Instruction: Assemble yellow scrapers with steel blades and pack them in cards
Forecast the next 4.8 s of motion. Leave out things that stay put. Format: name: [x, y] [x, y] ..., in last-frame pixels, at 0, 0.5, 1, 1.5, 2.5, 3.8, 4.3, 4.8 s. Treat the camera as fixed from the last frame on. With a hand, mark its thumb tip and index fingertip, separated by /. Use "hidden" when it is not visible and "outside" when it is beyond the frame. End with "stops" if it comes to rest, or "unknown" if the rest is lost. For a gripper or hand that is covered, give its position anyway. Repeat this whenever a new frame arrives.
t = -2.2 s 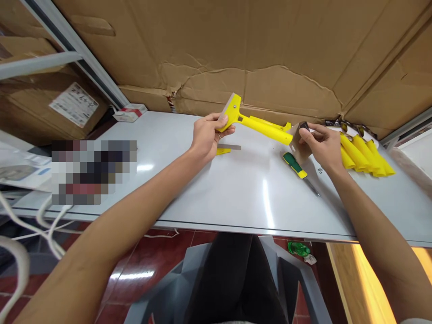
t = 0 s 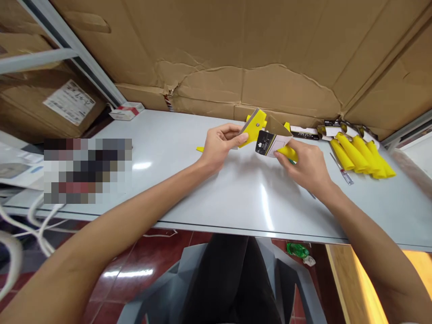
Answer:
assembled yellow scraper: [271, 142] [285, 154] [280, 158] [280, 156] [359, 144] stops
black and white packaging card: [271, 140] [265, 147] [259, 151] [255, 148] [325, 129] [347, 129] stops
yellow scraper handle: [270, 123] [270, 123] [270, 123] [270, 123] [270, 123] [270, 133] [273, 137] [284, 132]
left hand: [253, 135]/[247, 133] [255, 147]/[261, 137] [257, 142]/[259, 134] [250, 141]/[254, 134] [228, 140]/[235, 138] [241, 149]/[248, 142] [243, 151]/[248, 147] [243, 150]/[251, 145]
right hand: [279, 153]/[280, 151] [268, 154]/[271, 154] [266, 157]/[269, 151] [275, 161]/[261, 146] [317, 131]/[317, 123] [294, 151]/[280, 136] [294, 149]/[281, 148] [296, 145]/[288, 142]

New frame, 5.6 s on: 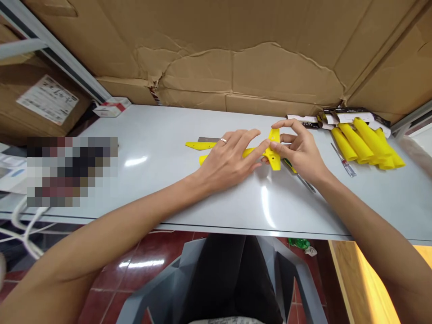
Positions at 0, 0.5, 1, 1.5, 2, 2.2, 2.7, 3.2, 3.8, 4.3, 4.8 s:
yellow scraper handle: [248, 154] [246, 163] [235, 165] [235, 165] [235, 165] [235, 165] [235, 165] [235, 165] [235, 165] [235, 165] [244, 165]
steel blade: [211, 140] [211, 140] [218, 139] [227, 123] [254, 144] [258, 146] [264, 149] [259, 155] [248, 149] [249, 148] [277, 137]
left hand: [253, 161]/[266, 146] [248, 165]/[263, 159] [223, 143]/[223, 140] [240, 132]/[236, 129] [254, 143]/[245, 144] [256, 151]/[250, 152] [257, 164]/[255, 164] [253, 171]/[255, 172] [239, 143]/[247, 136] [241, 144]/[246, 126] [258, 172]/[263, 156]
right hand: [266, 144]/[271, 129] [312, 144]/[315, 143] [312, 138]/[312, 137] [276, 143]/[272, 142] [273, 142]/[273, 146] [278, 136]/[276, 147] [271, 145]/[274, 154] [264, 154]/[270, 160] [257, 172]/[256, 164] [255, 173]/[265, 146] [271, 146]/[276, 148]

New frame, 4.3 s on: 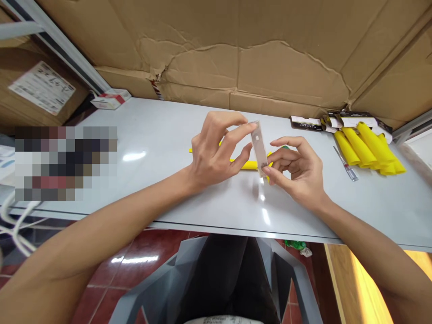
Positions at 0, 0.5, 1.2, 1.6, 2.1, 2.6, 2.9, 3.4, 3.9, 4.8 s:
yellow scraper handle: [247, 166] [248, 164] [244, 149] [244, 152] [246, 154] [246, 154] [246, 156] [238, 164] [242, 157] [229, 165]
steel blade: [259, 148] [289, 138] [274, 147] [275, 147] [278, 149] [277, 152] [276, 154] [270, 158] [275, 151] [260, 159]
left hand: [248, 144]/[255, 125] [262, 172]/[267, 156] [250, 153]/[269, 142] [251, 155]/[277, 143] [250, 157]/[280, 147] [251, 158]/[280, 149] [251, 159]/[277, 149] [250, 165]/[267, 152] [255, 161]/[272, 146] unknown
right hand: [262, 174]/[273, 147] [278, 147]/[282, 149] [267, 155]/[268, 153] [264, 156]/[277, 165] [265, 157]/[272, 165] [266, 155]/[275, 167] [263, 158]/[267, 163] [317, 121]/[312, 126] [264, 163]/[270, 160] [260, 167]/[261, 176]

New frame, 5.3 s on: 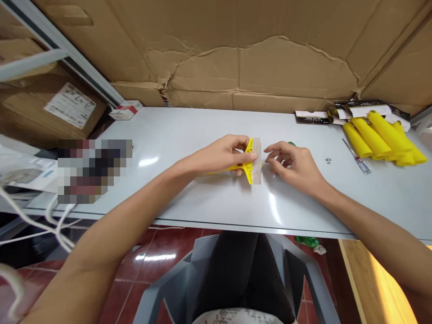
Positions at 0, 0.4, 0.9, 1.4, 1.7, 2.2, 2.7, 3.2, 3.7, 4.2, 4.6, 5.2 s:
yellow scraper handle: [228, 168] [235, 170] [229, 165] [234, 161] [236, 159] [241, 161] [246, 160] [248, 163] [247, 165] [246, 172] [246, 172] [244, 168]
steel blade: [257, 161] [267, 157] [260, 149] [258, 143] [260, 141] [268, 155] [269, 157] [269, 162] [275, 164] [282, 170] [282, 170] [278, 164]
yellow clamp plate: [231, 150] [248, 151] [270, 153] [265, 152] [265, 155] [262, 156] [261, 157] [262, 161] [268, 164] [274, 170] [274, 170] [271, 164]
small metal screw: [328, 159] [328, 159] [328, 159] [328, 159] [328, 159] [328, 159] [328, 159] [327, 158] [291, 146] [284, 149] [279, 152] [270, 156]
left hand: [264, 160]/[256, 161] [274, 149]/[264, 154] [268, 143]/[262, 147] [262, 149]/[259, 147] [260, 153]/[260, 151] [266, 159]/[267, 157] [267, 162]/[266, 159] [268, 167]/[264, 159] [269, 170]/[263, 153] [273, 176]/[267, 156] [274, 176]/[267, 157] [271, 171]/[264, 154]
right hand: [269, 162]/[265, 155] [260, 177]/[257, 143] [267, 158]/[268, 139] [266, 161]/[271, 153] [263, 165]/[269, 157] [261, 164]/[267, 157] [271, 149]/[273, 153] [331, 159]/[331, 159] [292, 145]/[295, 145] [275, 159]/[273, 156] [273, 160]/[273, 161] [275, 160]/[276, 161]

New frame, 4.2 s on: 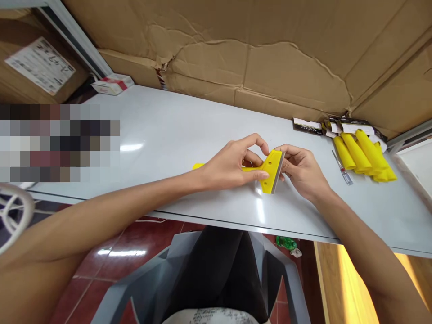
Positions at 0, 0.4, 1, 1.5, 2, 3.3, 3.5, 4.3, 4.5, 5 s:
yellow scraper handle: [243, 169] [243, 169] [241, 165] [238, 161] [238, 164] [241, 175] stops
steel blade: [278, 172] [279, 171] [276, 166] [269, 162] [268, 165] [268, 178] [268, 177] [272, 170] [274, 168] [277, 169]
yellow clamp plate: [271, 171] [271, 171] [269, 165] [263, 161] [262, 164] [262, 175] [262, 175] [265, 172] [266, 172] [269, 171]
small metal screw: [283, 153] [277, 154] [269, 157] [262, 156] [261, 157] hidden hidden hidden hidden hidden
small metal screw: hidden hidden hidden [318, 169] [309, 162] [262, 166] [262, 165] [264, 165] hidden hidden
left hand: [270, 176]/[265, 156] [270, 176]/[265, 157] [268, 171]/[262, 154] [264, 168]/[262, 159] [263, 168]/[259, 158] [263, 178]/[263, 170] [263, 178]/[263, 170] [266, 176]/[265, 169] [267, 176]/[266, 169] [268, 175]/[266, 174]
right hand: [273, 160]/[271, 157] [272, 161]/[270, 162] [274, 161]/[274, 163] [300, 155]/[297, 157] [312, 162]/[309, 164] [265, 168]/[262, 167] [267, 167]/[262, 169] [264, 173]/[267, 146] [263, 171]/[265, 156] [265, 177]/[269, 162]

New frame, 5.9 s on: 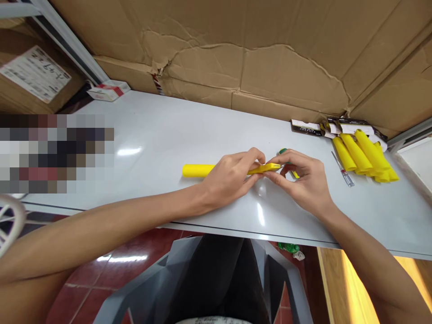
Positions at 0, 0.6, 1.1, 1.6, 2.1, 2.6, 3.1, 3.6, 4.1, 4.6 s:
yellow scraper handle: [236, 170] [237, 169] [237, 169] [229, 167] [228, 159] [233, 169] stops
steel blade: hidden hidden hidden [265, 165] [266, 172] [267, 178] [268, 180] [268, 180] [268, 180] [270, 186]
yellow clamp plate: [271, 168] [269, 167] [266, 169] [259, 165] [262, 163] [262, 178] [263, 180] [263, 179] [263, 180] [264, 183]
green and yellow screwdriver: [294, 173] [294, 173] [294, 173] [294, 173] [294, 173] [309, 149] [293, 155] [291, 154] [291, 155] [299, 157]
left hand: [261, 174]/[262, 167] [261, 172]/[259, 171] [266, 172]/[256, 172] [266, 165]/[251, 166] [257, 165]/[253, 167] [256, 180]/[251, 183] [258, 180]/[252, 184] stops
right hand: [265, 173]/[267, 168] [268, 169]/[266, 163] [265, 173]/[265, 162] [265, 174]/[266, 171] [287, 150]/[287, 152] [306, 135]/[316, 114] [292, 145]/[309, 124] [294, 147]/[311, 124] [292, 148]/[313, 123] [285, 155]/[296, 111]

